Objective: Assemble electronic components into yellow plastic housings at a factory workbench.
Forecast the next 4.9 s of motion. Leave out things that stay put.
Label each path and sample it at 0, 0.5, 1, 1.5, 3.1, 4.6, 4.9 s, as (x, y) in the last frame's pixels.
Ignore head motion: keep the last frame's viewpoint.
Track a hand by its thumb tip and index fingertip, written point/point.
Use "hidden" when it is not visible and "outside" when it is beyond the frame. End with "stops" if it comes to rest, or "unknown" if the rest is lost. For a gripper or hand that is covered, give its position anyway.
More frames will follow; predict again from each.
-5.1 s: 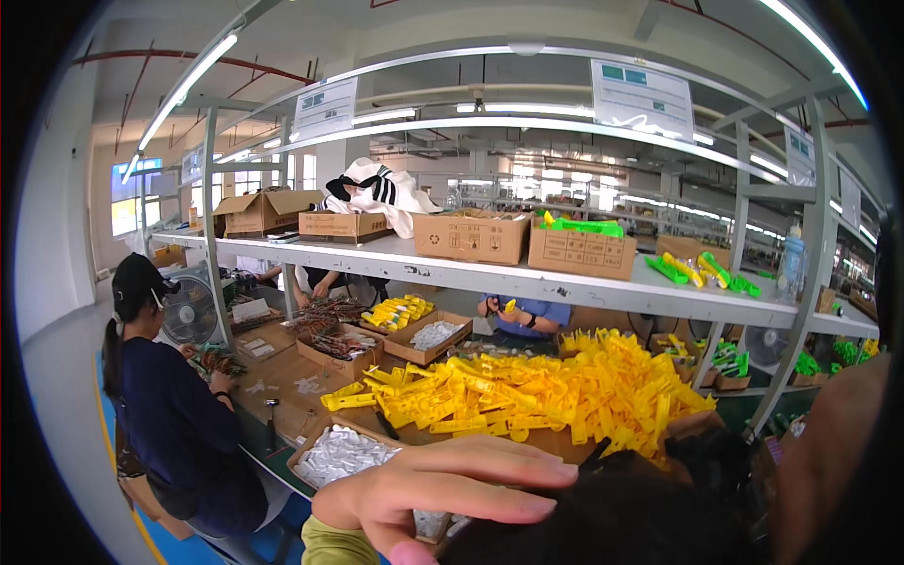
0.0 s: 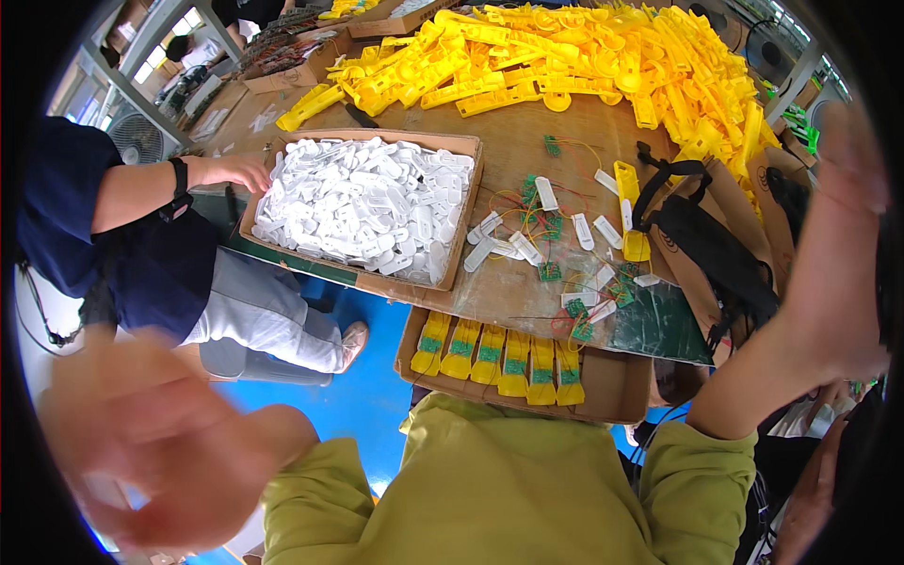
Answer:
shallow cardboard tray of assembled housings: (525, 367) (523, 368) (470, 382) (389, 427) (433, 135) stops
yellow plastic housing: (631, 212) (631, 212) (631, 212) (631, 212) (631, 212) (671, 200) (654, 211)
left hand: (175, 511)/(180, 488) (426, 338)/(418, 320) (365, 417)/(362, 393) (281, 452)/(278, 428) (457, 277)/(467, 262) (622, 262)/(631, 218) (624, 271)/(625, 226)

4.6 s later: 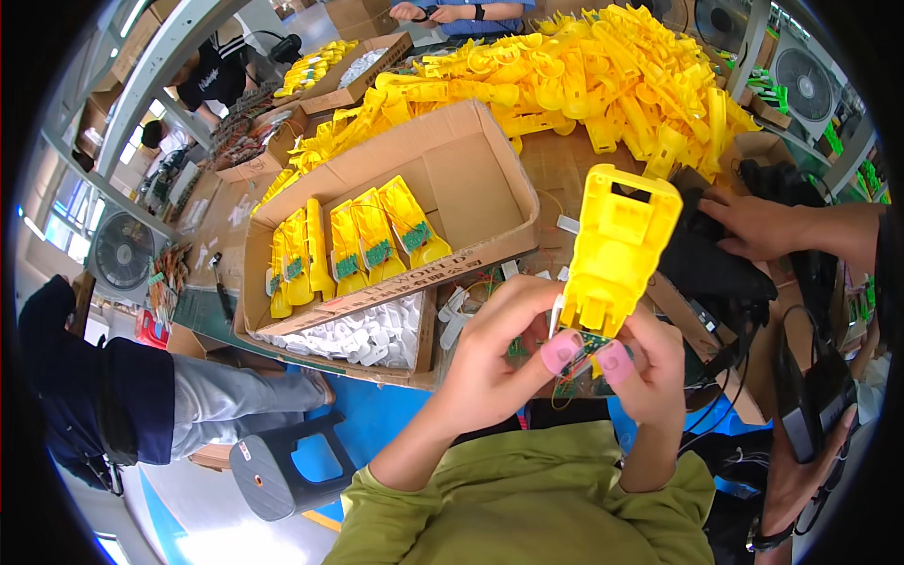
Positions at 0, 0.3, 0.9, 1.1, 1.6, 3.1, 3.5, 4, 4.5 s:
yellow plastic housing: (614, 264) (592, 286) (582, 258) (576, 261) (578, 265) (577, 296) (532, 274) (529, 289) (580, 235)
green circuit board with wires and white tab: (590, 347) (580, 362) (576, 336) (572, 342) (557, 334) hidden (538, 347) (538, 359) (547, 312)
left hand: (568, 340)/(574, 292) (569, 351)/(565, 305) (549, 345)/(543, 303) (545, 344)/(537, 305) (546, 357)/(536, 318) (534, 375)/(519, 365) (517, 349)/(503, 336) (525, 345)/(510, 299) (528, 334)/(517, 289)
right hand: (596, 348)/(589, 293) (589, 356)/(589, 295) (596, 330)/(585, 283) (596, 336)/(577, 285) (574, 327)/(564, 284) (544, 369)/(558, 308) (555, 342)/(537, 289) (548, 348)/(530, 285) (579, 316)/(554, 256)

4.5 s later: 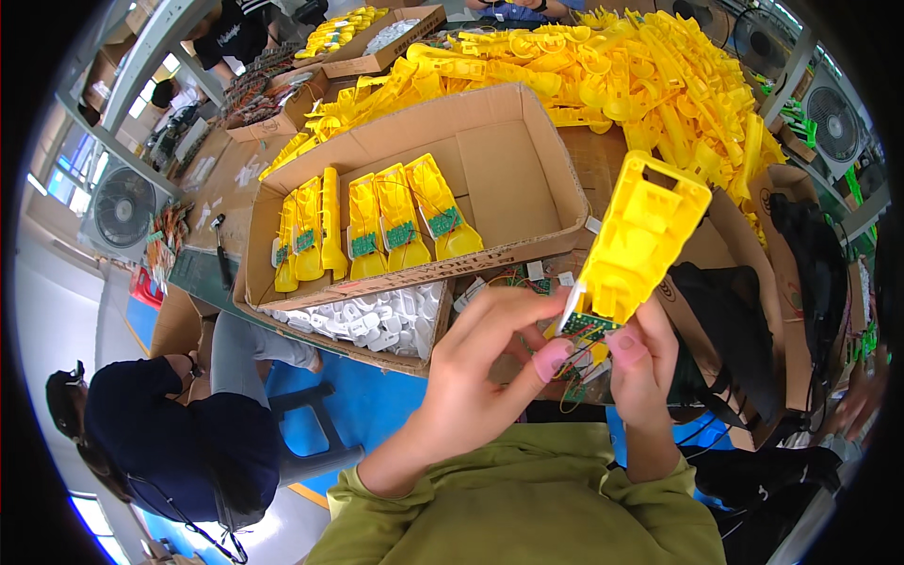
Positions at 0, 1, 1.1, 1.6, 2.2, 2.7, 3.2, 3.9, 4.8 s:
yellow plastic housing: (633, 254) (601, 285) (584, 264) (641, 213) (550, 276) (473, 364) (488, 424) (476, 174) (471, 187)
green circuit board with wires and white tab: (588, 328) hidden hidden (618, 266) (552, 346) hidden hidden (487, 189) (484, 209)
left hand: (564, 348)/(560, 300) (559, 336)/(547, 333) (552, 327)/(539, 317) (500, 361)/(510, 340) (381, 213)/(389, 153) (403, 287)/(421, 278) (448, 476)/(470, 402) (482, 102)/(453, 129) (553, 347)/(550, 332)
right hand: (619, 337)/(601, 270) (568, 337)/(577, 285) (569, 325)/(571, 273) (649, 272)/(617, 214) (576, 346)/(540, 291) (519, 395)/(490, 333) (549, 432)/(501, 399) (625, 177)/(622, 167) (631, 123)/(657, 118)

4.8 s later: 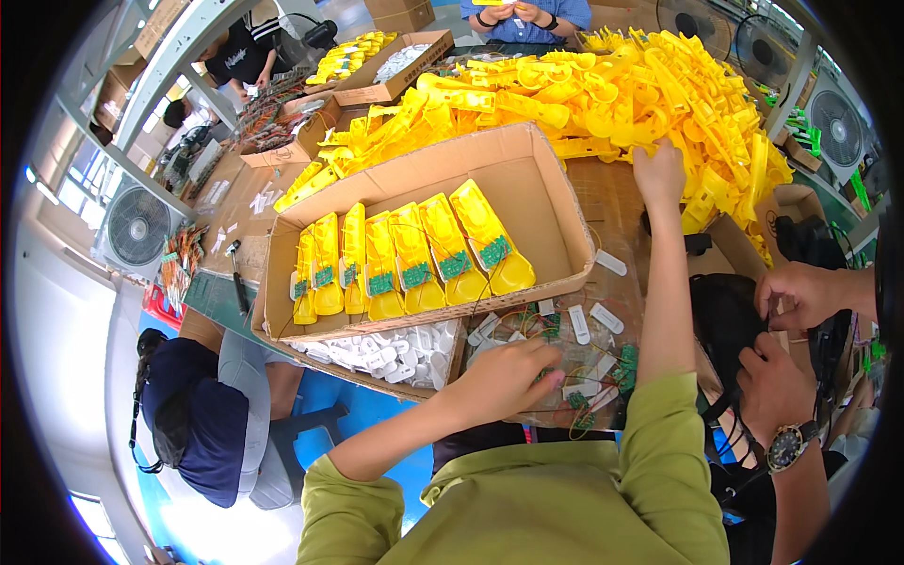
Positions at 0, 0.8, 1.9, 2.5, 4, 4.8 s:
yellow plastic housing: (648, 136) (645, 377) (535, 322) (514, 319) (473, 367) (500, 376)
small white plastic tab: hidden hidden (461, 371) (490, 346) hidden hidden
left hand: (560, 379)/(557, 364) (587, 398)/(566, 334) (448, 356)/(435, 340) (483, 354)/(484, 329) (470, 427)/(477, 350) (519, 427)/(517, 383)
right hand: (636, 153)/(662, 146) (703, 393)/(701, 324) (575, 326)/(517, 293) (527, 327)/(504, 288) (621, 313)/(624, 312) (637, 360)/(644, 341)

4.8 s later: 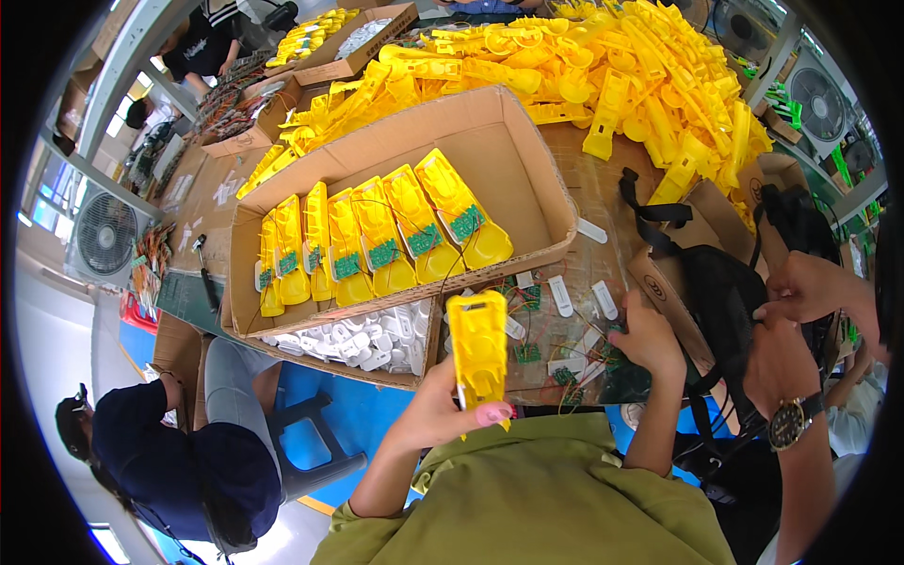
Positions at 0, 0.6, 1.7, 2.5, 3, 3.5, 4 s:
yellow plastic housing: (480, 357) (583, 332) (574, 287) (556, 277) (564, 263) (545, 250) (602, 244)
green circuit board with wires and white tab: (619, 336) (644, 258) (597, 321) (594, 332) (595, 316) (597, 286) hidden
small white plastic tab: hidden (557, 372) (520, 350) (494, 350) (498, 339) (518, 327) (596, 265)
left hand: (505, 411)/(498, 363) (585, 370)/(575, 323) (590, 357)/(594, 294) (584, 382)/(591, 319) (593, 360)/(598, 273) (598, 324)/(595, 281) (615, 274)/(601, 248)
right hand: (622, 331)/(629, 311) (646, 251)/(648, 235) (648, 303)/(608, 266) (633, 359)/(638, 347) (632, 342)/(637, 342) (668, 289)/(653, 313) (690, 229)/(685, 260)

